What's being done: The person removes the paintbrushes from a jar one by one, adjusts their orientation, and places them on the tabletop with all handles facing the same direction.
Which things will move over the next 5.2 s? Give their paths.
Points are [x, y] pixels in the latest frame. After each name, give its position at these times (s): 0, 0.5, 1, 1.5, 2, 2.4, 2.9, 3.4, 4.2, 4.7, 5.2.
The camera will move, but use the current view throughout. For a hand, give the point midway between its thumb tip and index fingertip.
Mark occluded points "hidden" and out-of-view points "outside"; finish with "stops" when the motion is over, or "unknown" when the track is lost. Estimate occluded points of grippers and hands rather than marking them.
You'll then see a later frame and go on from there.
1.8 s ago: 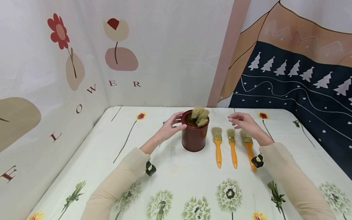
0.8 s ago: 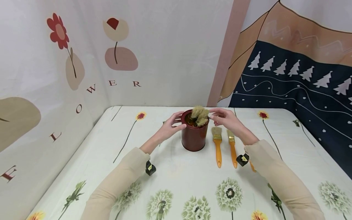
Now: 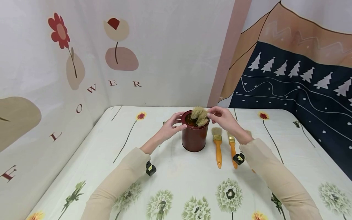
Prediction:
orange-handled paintbrush: [203, 116] [203, 115] [203, 115] [206, 114] [210, 112] [217, 108] [228, 104] [241, 104] [253, 120] [260, 125] [265, 134]
right hand: [203, 114] [207, 109] [211, 106] [215, 103] [222, 99] [231, 95] [243, 91] [254, 91] [259, 101] [261, 106] [262, 113]

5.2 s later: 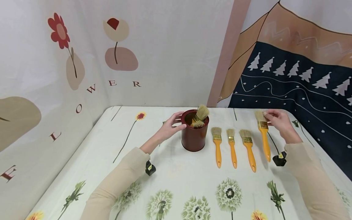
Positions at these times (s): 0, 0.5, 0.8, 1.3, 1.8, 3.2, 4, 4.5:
orange-handled paintbrush: [264, 133] [266, 141] [266, 143] [265, 145] [265, 147] [263, 141] stops
right hand: [261, 113] [261, 120] [261, 123] [262, 127] [262, 129] [233, 121] [218, 124] [212, 120]

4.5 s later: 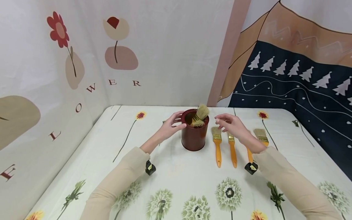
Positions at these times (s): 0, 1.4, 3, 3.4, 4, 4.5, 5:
wide orange-handled paintbrush: [201, 115] [200, 114] hidden [205, 110] [216, 102] [231, 96] [240, 101]
right hand: [212, 120] [202, 111] unknown

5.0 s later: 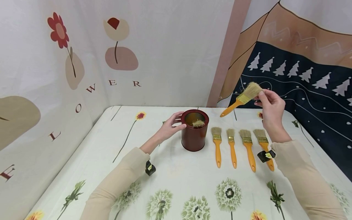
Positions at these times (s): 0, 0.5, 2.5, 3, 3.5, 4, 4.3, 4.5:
wide orange-handled paintbrush: [240, 101] [246, 107] [283, 138] [282, 141] [281, 146] stops
right hand: [255, 91] [259, 95] [281, 116] unknown

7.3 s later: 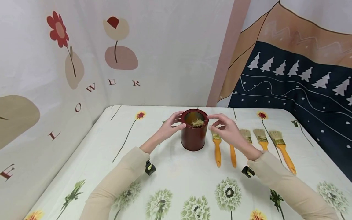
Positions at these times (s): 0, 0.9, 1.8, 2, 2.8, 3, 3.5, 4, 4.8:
small orange-handled paintbrush: [197, 123] [197, 123] [199, 121] [201, 119] [209, 114] [213, 110] [225, 104] [237, 103] [252, 107]
right hand: [204, 122] [194, 124] [200, 118] [203, 116] [219, 104] [224, 101] [242, 95] [254, 94] [267, 97]

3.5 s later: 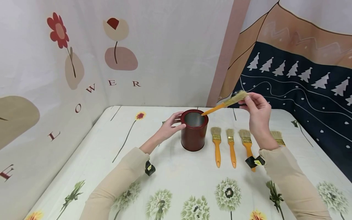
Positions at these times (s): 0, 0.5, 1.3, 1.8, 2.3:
small orange-handled paintbrush: [224, 105] [236, 104] [251, 107] [264, 109] [276, 110]
right hand: [241, 95] [253, 94] [266, 97] [280, 98] [292, 99]

